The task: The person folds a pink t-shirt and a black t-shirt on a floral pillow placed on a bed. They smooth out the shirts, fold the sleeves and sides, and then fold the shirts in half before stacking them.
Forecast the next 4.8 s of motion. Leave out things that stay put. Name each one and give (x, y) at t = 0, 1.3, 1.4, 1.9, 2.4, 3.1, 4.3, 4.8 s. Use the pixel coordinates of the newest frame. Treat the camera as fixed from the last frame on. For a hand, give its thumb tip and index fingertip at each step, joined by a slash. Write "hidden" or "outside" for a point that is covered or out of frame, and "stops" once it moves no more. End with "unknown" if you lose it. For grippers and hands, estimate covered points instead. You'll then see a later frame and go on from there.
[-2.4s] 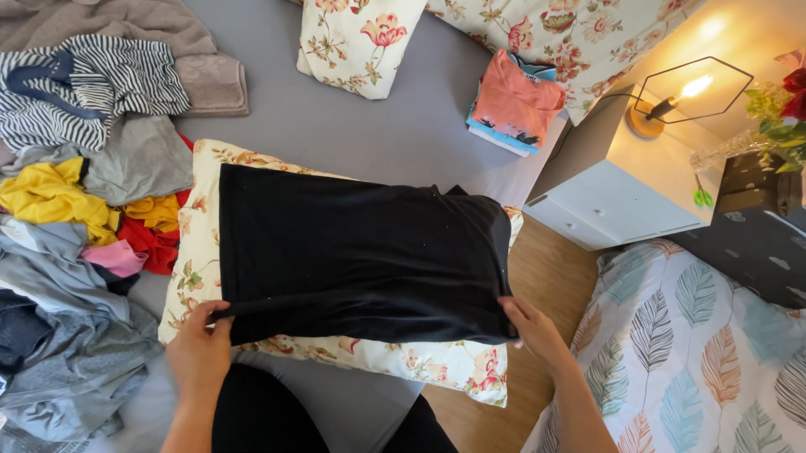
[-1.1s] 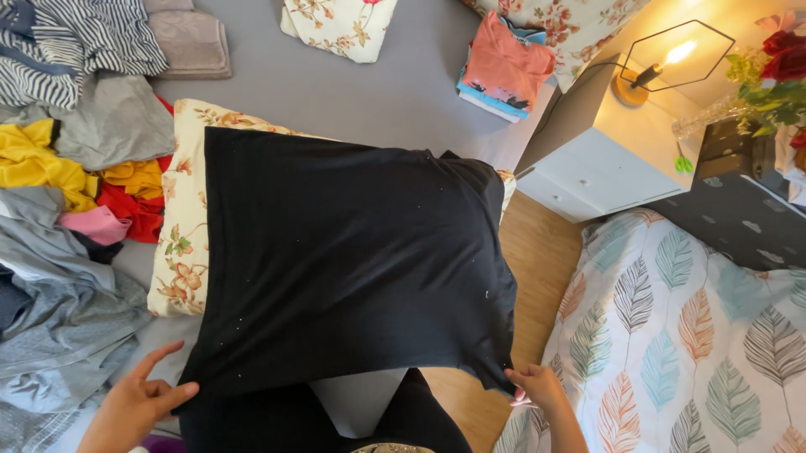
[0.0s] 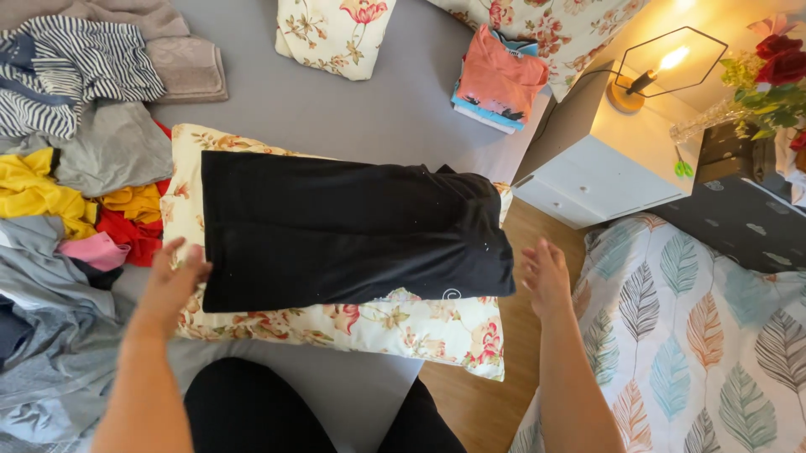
black t-shirt: (355, 234) (349, 247) (357, 241) (338, 261) (335, 267) (346, 268) (359, 293) (359, 276)
left hand: (194, 251)/(184, 242) (193, 312)/(180, 294) (233, 276)/(226, 255) (459, 236)/(444, 250) (454, 282)/(449, 294) (354, 239)/(336, 211) (290, 196)/(281, 200) (267, 205)/(248, 199)
right hand: (544, 243)/(541, 241) (526, 289)/(520, 266) (522, 262)/(518, 250) (494, 239)/(496, 234) (500, 294)/(494, 288) (491, 220)/(491, 234) (510, 213)/(513, 217) (459, 205)/(471, 213)

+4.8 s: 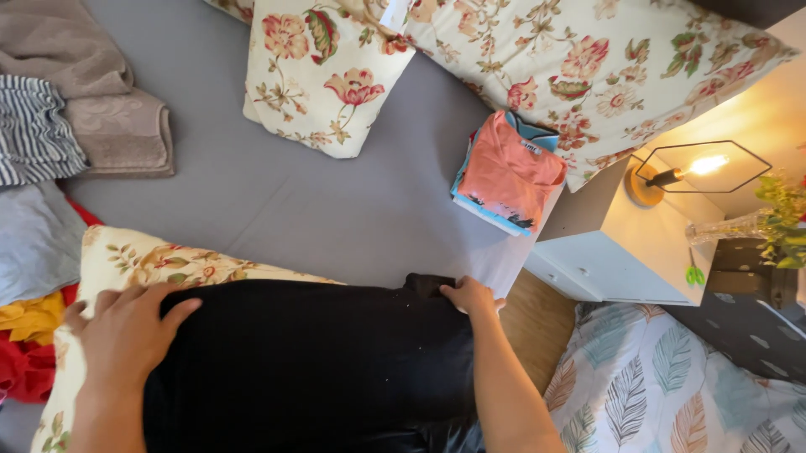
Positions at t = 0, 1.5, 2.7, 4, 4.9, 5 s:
black t-shirt: (312, 371) (291, 413) (298, 404) (314, 389) (390, 412) (390, 406)
left hand: (193, 303)/(171, 288) (102, 381)/(89, 364) (461, 365)/(448, 322) (165, 373)/(132, 382) outside/(289, 409) (296, 451)/(286, 398)
right hand: (444, 287)/(457, 294) (511, 398)/(493, 380) (504, 358)/(512, 335) (337, 427)/(351, 384) (394, 399)/(398, 359) (393, 395)/(404, 356)

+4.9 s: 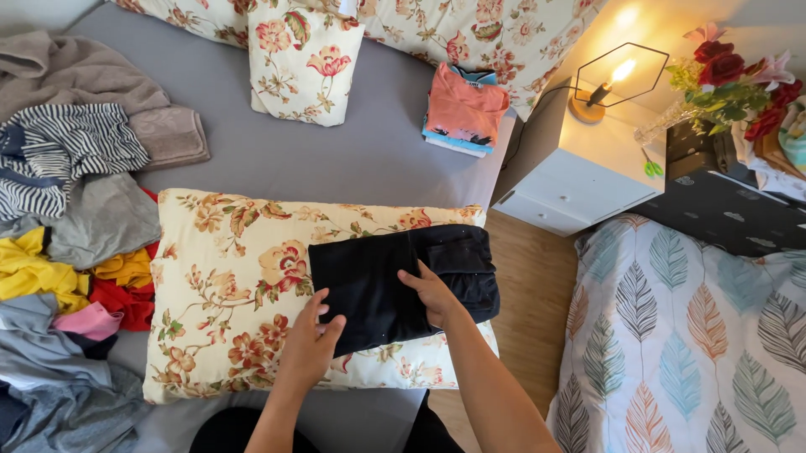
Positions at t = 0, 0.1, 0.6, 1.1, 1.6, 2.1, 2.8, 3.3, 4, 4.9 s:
black t-shirt: (401, 284) (401, 284) (398, 285) (343, 281) (375, 291) (375, 290) (378, 255) (369, 293) (404, 227) (481, 83)
left hand: (339, 322)/(326, 294) (337, 316)/(322, 290) (332, 294)/(307, 302) (250, 280)/(236, 273) (363, 292)/(354, 271) (334, 293)/(322, 293) (369, 309)/(394, 285) (329, 336)/(311, 334) (362, 232)/(363, 221) (439, 95)/(435, 84)
right hand: (401, 274)/(400, 258) (400, 274)/(406, 259) (377, 293)/(386, 261) (319, 288)/(325, 262) (407, 278)/(404, 265) (418, 277)/(439, 257) (452, 244)/(419, 247) (425, 310)/(423, 299) (455, 239)/(446, 220) (508, 121)/(524, 95)

